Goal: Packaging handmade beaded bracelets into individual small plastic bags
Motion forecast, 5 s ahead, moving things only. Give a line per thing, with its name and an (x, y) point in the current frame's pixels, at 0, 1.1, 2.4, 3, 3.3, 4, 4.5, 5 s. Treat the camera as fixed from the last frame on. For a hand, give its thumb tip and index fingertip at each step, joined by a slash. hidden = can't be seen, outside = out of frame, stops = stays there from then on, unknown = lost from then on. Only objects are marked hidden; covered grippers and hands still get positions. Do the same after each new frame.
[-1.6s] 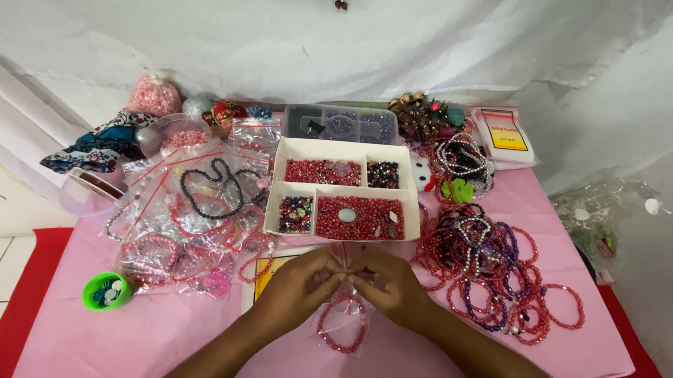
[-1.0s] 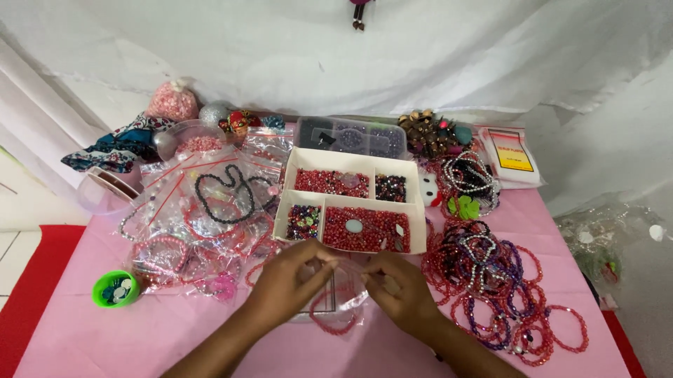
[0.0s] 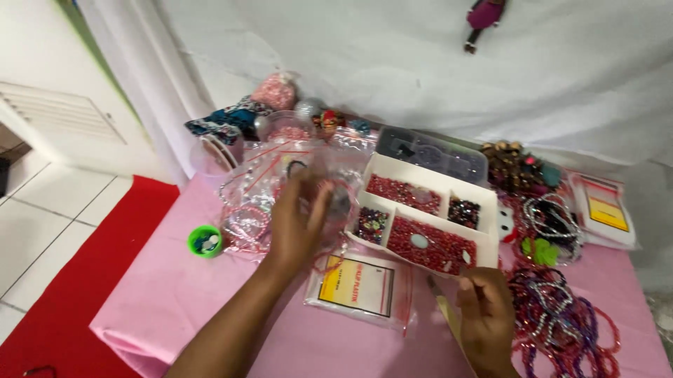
red beaded bracelet in clear zip bag: (321, 208) (304, 189) stops
empty clear zip bag: hidden hidden (417, 291) (427, 290) (429, 318) (414, 259) (416, 260) (409, 267)
left hand: (328, 188)/(328, 182) (408, 333)/(429, 287) (389, 334)/(421, 276) (416, 310)/(422, 271) (413, 318)/(391, 312) (387, 245)/(385, 248) (389, 254)/(370, 227) (411, 303)/(398, 306)
right hand: (466, 282)/(460, 289) (430, 287)/(421, 288) (446, 299)/(436, 300) (437, 296)/(435, 293) (434, 299)/(439, 272) (448, 284)/(446, 282) (437, 289)/(444, 298) (413, 309)/(431, 316)

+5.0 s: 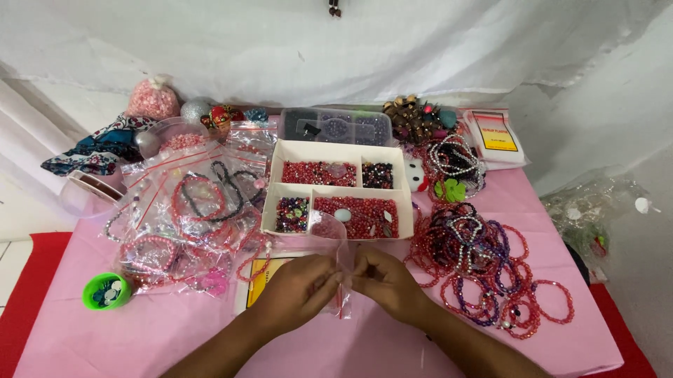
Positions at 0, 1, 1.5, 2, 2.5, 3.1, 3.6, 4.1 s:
empty clear zip bag: (330, 244) (323, 241) (339, 247) (333, 256) (328, 259) (329, 261) (321, 267) (330, 265)
left hand: (339, 278)/(327, 285) (323, 271)/(313, 281) (328, 274)/(332, 258) (296, 238)/(285, 207) (296, 237)/(288, 210) (301, 235)/(292, 209) (293, 230)/(291, 212) (327, 266)/(331, 250)
right hand: (345, 282)/(362, 282) (364, 275)/(345, 278) (358, 261)/(350, 264) (363, 258)/(353, 260) (353, 272)/(348, 279) (351, 274)/(335, 248) (342, 293)/(343, 268) (363, 263)/(357, 254)

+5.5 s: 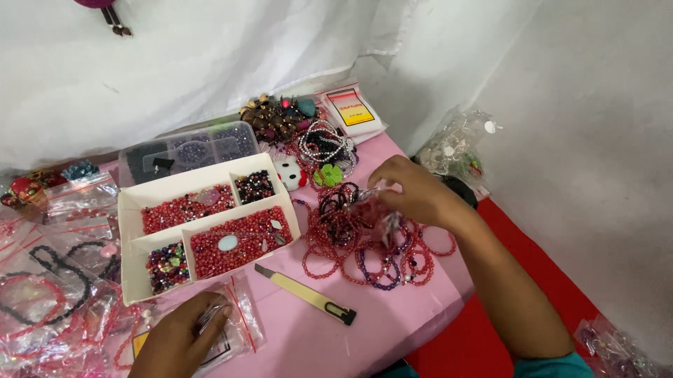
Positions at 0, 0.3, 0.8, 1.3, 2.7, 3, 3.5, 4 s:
red and black beaded bracelet: (370, 218) (341, 236) (339, 222) (269, 268) (246, 321) (248, 320) stops
left hand: (225, 312)/(226, 304) (224, 313)/(226, 307) (223, 313)/(223, 294) (226, 311)/(227, 285) (233, 316)/(229, 311) stops
right hand: (382, 192)/(368, 189) (342, 236)/(332, 231) (338, 206)/(338, 205) (278, 269)/(265, 254) (249, 314)/(243, 310) (248, 310)/(248, 311) stops

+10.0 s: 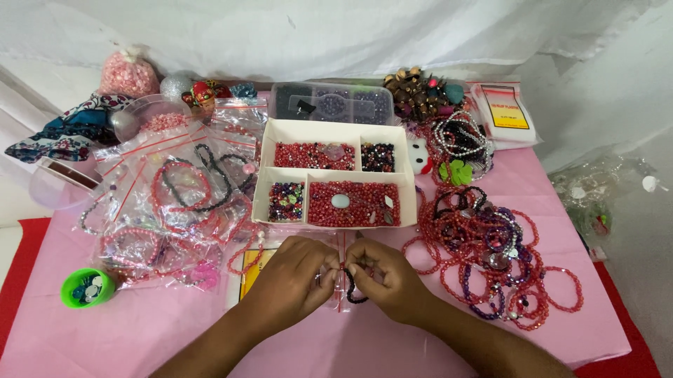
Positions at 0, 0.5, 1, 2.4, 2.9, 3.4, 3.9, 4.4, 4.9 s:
left hand: (334, 273)/(334, 267) (335, 275)/(336, 270) (335, 275)/(335, 273) (317, 265)/(320, 263) (326, 268)/(326, 269) (335, 273)/(334, 273) (333, 274)/(334, 270) (330, 271)/(330, 267) (323, 263)/(322, 261)
right hand: (350, 268)/(353, 273) (351, 267)/(351, 272) (351, 268)/(350, 271) (364, 247)/(363, 253) (352, 268)/(348, 265) (346, 278)/(344, 275) (348, 278)/(351, 281) (339, 283)/(346, 288) (347, 272)/(340, 273)

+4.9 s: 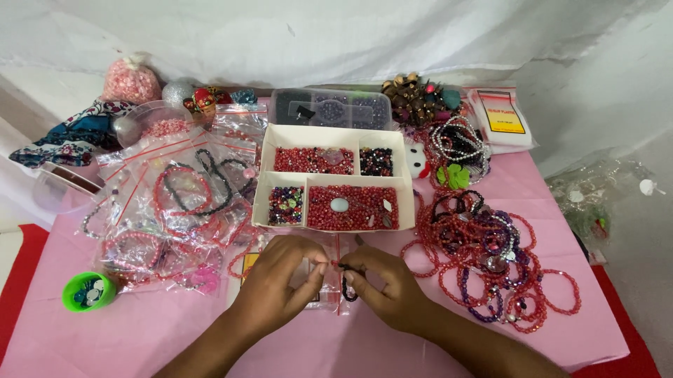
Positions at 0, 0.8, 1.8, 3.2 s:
empty clear zip bag: hidden (323, 272) (302, 293) (296, 310)
red and black beaded bracelet: (347, 281) (358, 266) (365, 248) (344, 277)
left hand: (321, 265)/(321, 264) (329, 283)/(327, 251) (316, 265)/(319, 251) (329, 273)/(326, 252)
right hand: (346, 274)/(339, 275) (365, 255)/(355, 258) (373, 235)/(359, 228) (349, 269)/(349, 268)

